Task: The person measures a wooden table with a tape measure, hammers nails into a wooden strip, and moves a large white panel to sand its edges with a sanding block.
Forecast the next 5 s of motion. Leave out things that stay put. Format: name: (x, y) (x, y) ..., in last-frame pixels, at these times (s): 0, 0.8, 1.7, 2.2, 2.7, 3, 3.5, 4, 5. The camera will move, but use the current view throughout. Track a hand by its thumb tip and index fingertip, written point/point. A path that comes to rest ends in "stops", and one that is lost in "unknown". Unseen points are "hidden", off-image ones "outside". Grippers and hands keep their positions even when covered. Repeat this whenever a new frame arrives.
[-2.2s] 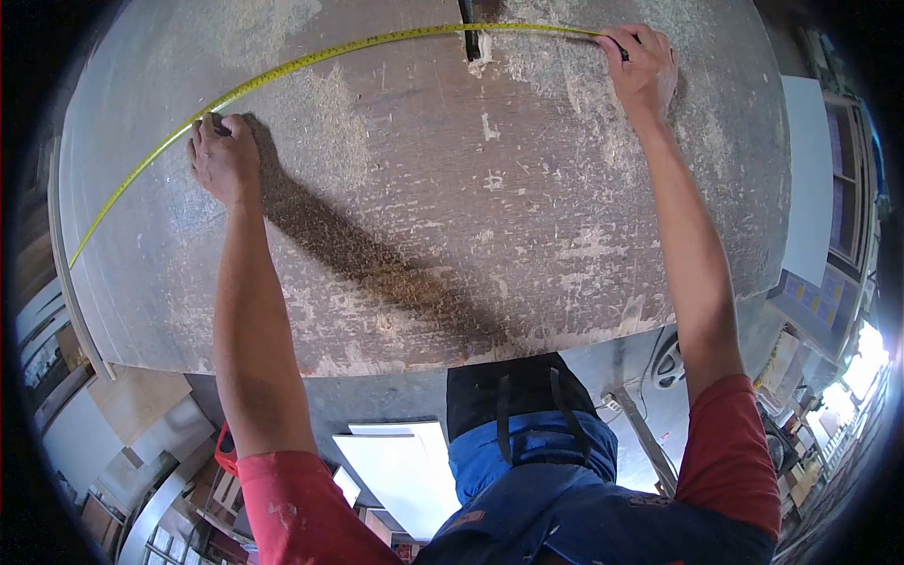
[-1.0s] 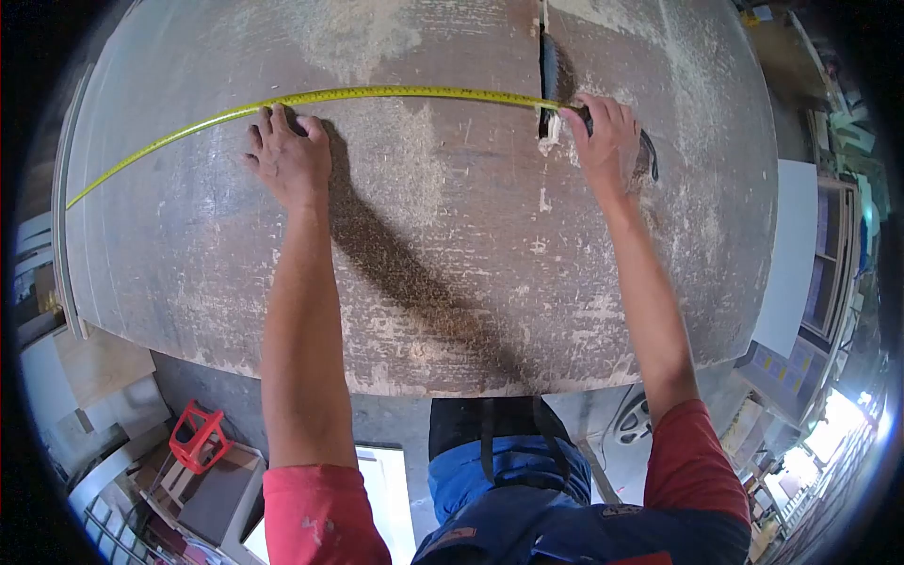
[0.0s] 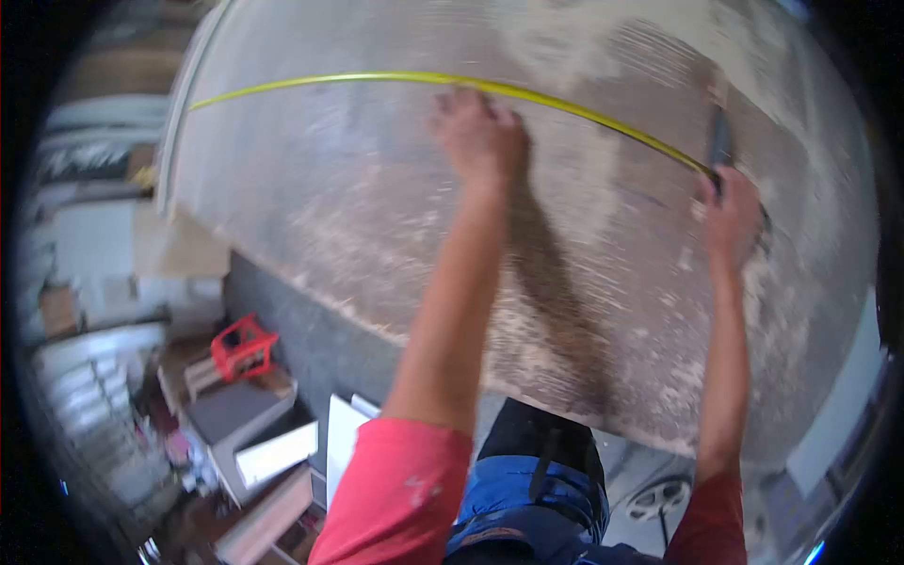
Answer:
black tape measure with yellow blade: (718, 182) (758, 224) (755, 224) (754, 224) (726, 195) (715, 180) (722, 192) (687, 183) (479, 57)
left hand: (495, 104)/(472, 87) (504, 103)/(486, 89) (504, 103)/(484, 86) (503, 102)/(482, 86) (500, 102)/(480, 83) (494, 101)/(467, 81) (498, 98)/(459, 68) (444, 122)/(426, 91) (223, 108)/(219, 92)
right hand: (707, 174)/(721, 162) (749, 208)/(753, 203) (749, 209)/(752, 204) (748, 207)/(753, 201) (719, 181)/(731, 164) (709, 158)/(715, 143) (423, 75)/(438, 59) (434, 77)/(454, 59) (445, 77)/(449, 57)

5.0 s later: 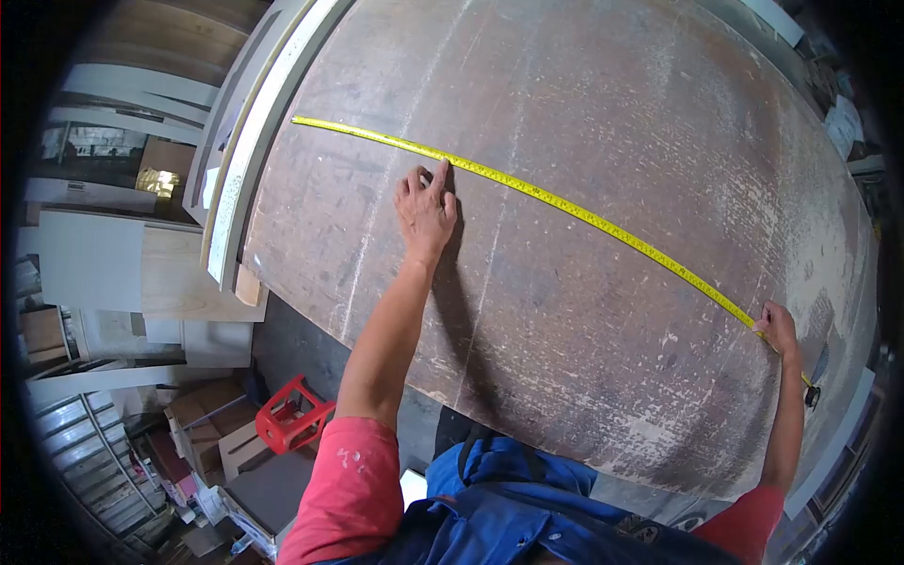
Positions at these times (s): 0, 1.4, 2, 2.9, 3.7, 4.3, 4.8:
black tape measure with yellow blade: (812, 395) (618, 398) (558, 368) (525, 302) (503, 284) (483, 280) (470, 276)
long white board with plywood edges: (261, 120) (261, 120) (261, 120) (261, 120) (261, 120) (247, 157) (242, 158)
left hand: (446, 191)/(446, 158) (248, 247)/(246, 235) (221, 260)/(215, 264) (231, 276)/(238, 271) (224, 277)/(236, 265) stops
right hand: (757, 325)/(769, 318) (441, 151)/(454, 134) (444, 151)/(453, 133) (438, 151)/(449, 132) (436, 150)/(447, 130) (435, 149)/(445, 129) (431, 147)/(439, 126)

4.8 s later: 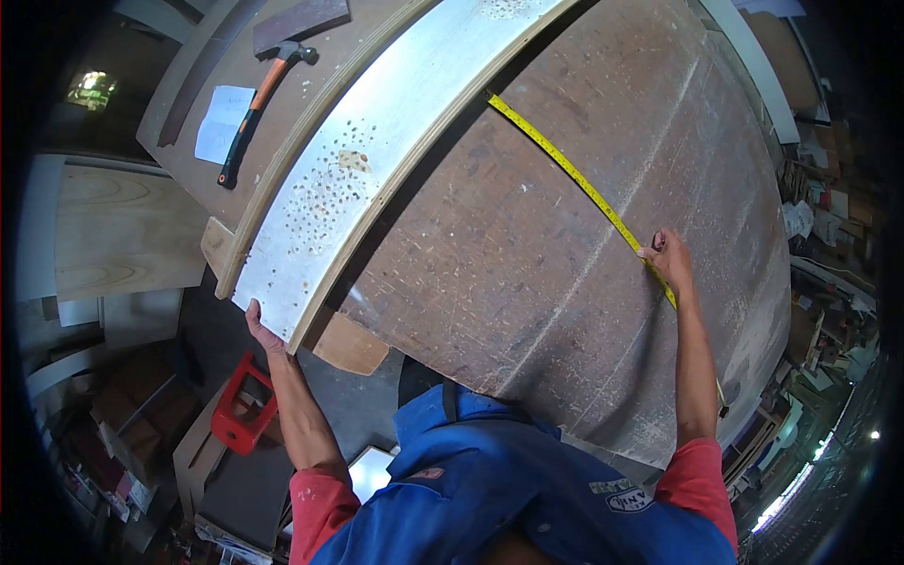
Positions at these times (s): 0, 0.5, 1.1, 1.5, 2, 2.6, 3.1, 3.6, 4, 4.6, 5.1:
black tape measure with yellow blade: (725, 410) (723, 414) (651, 266) (666, 290) (658, 283) (728, 449) (709, 434) (730, 457) (727, 497) (702, 487) (641, 435)
long white board with plywood edges: (371, 117) (373, 118) (383, 111) (388, 112) (388, 113) (389, 99) (408, 86) (406, 12) stops
left hand: (252, 299)/(260, 273) (249, 294)/(260, 271) (247, 290)/(229, 282) (255, 285)/(237, 279) (253, 286)/(235, 282) (255, 286)/(236, 277) (254, 287)/(238, 282) (212, 338)/(200, 325) (499, 357)/(505, 327) (671, 479)/(684, 467) (647, 421)/(646, 416)
right hand: (642, 250)/(662, 245) (641, 249)/(662, 243) (643, 248)/(662, 241) (644, 249)/(660, 242) (641, 248)/(649, 245) (640, 246)/(649, 247) (641, 241)/(648, 246) (682, 309)/(685, 302) (682, 442)/(688, 438) (644, 516)/(650, 512) (637, 447)/(657, 426)

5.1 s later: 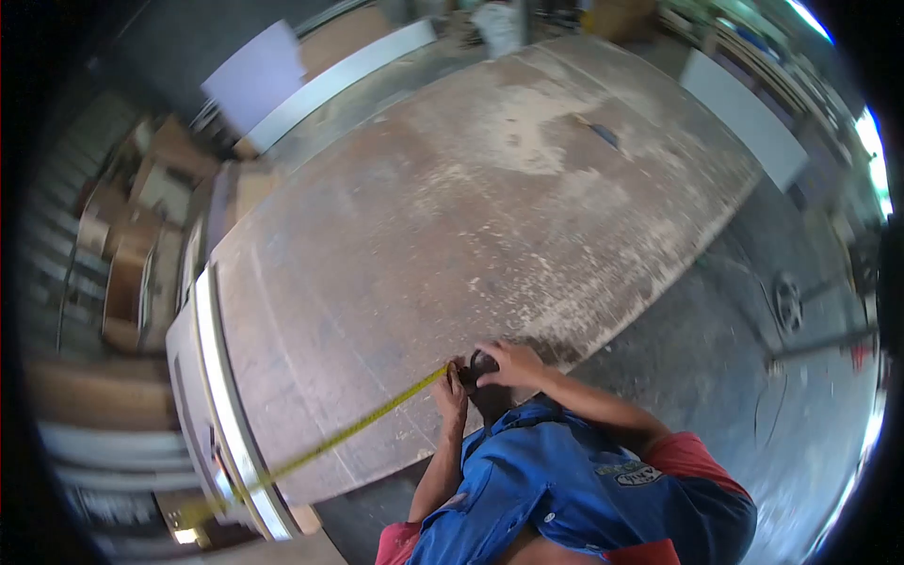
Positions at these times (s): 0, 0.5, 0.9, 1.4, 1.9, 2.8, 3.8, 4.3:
black tape measure with yellow blade: (482, 366) (505, 428) (575, 409) (721, 293) (736, 226) (672, 95) (642, 97) (636, 100)
left hand: (452, 361)/(458, 357) (474, 445)/(478, 437) (527, 446)/(528, 437) (506, 506)/(503, 501) (663, 257)/(665, 256) (592, 197)/(566, 202) unknown
right hand: (481, 380)/(480, 341) (499, 437)/(494, 432) (571, 420)/(569, 412) (725, 304)/(710, 300) (734, 234)/(724, 226) (670, 95)/(664, 92) (640, 99)/(633, 95) (635, 102)/(627, 98)

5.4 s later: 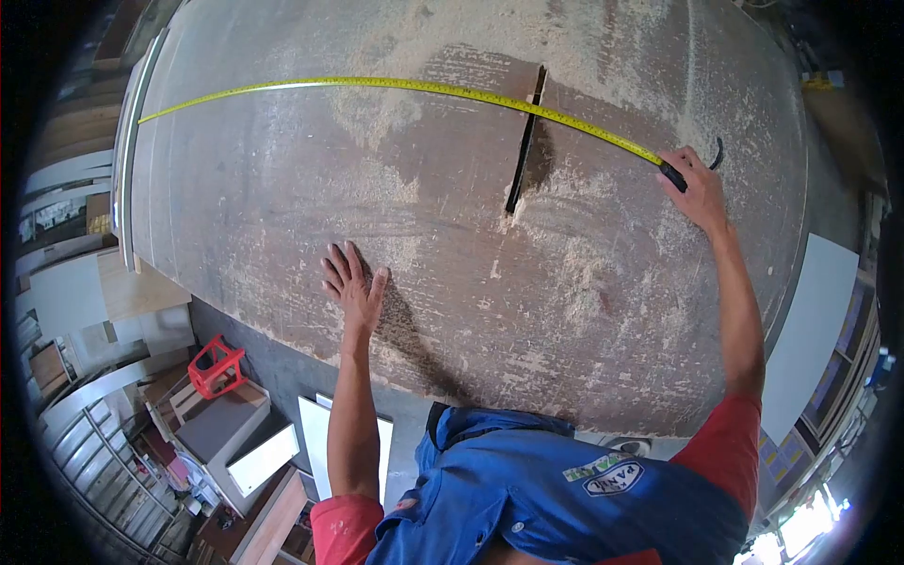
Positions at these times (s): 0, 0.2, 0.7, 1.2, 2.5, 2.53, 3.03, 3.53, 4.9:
black tape measure with yellow blade: (674, 175) (675, 176) (695, 238) (517, 469) (162, 363) (160, 359) (134, 320) (111, 247) (116, 213)
right hand: (663, 173)/(663, 151) (663, 174)/(664, 152) (684, 238)/(683, 218) (525, 446)/(528, 430) (148, 372)/(148, 365) (146, 368)/(146, 361) (132, 301)/(134, 297) (96, 269)/(94, 269) unknown

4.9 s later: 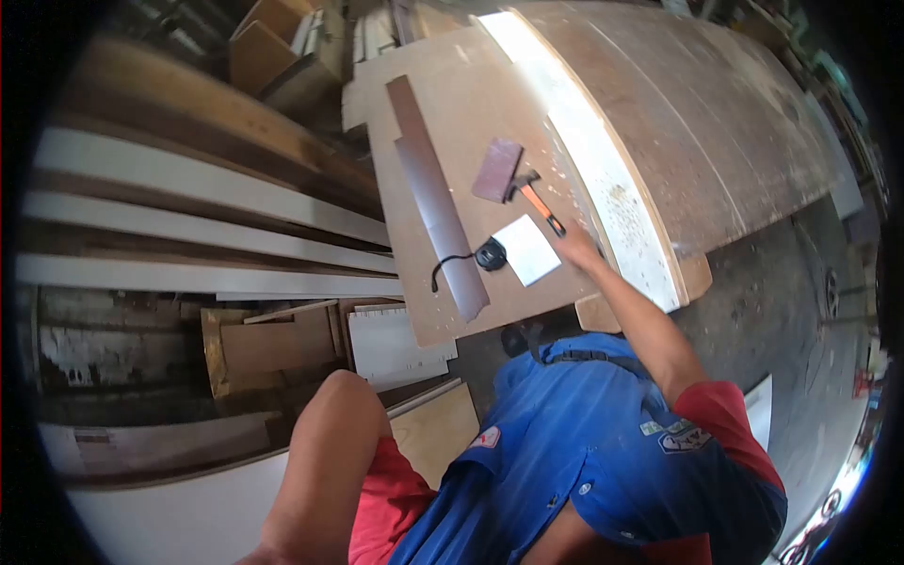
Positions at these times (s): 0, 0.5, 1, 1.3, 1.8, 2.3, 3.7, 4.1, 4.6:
claw hammer with orange and black handle: hidden hidden (748, 267) (758, 283) (744, 278) (666, 148) (540, 52) (536, 52) (658, 161)

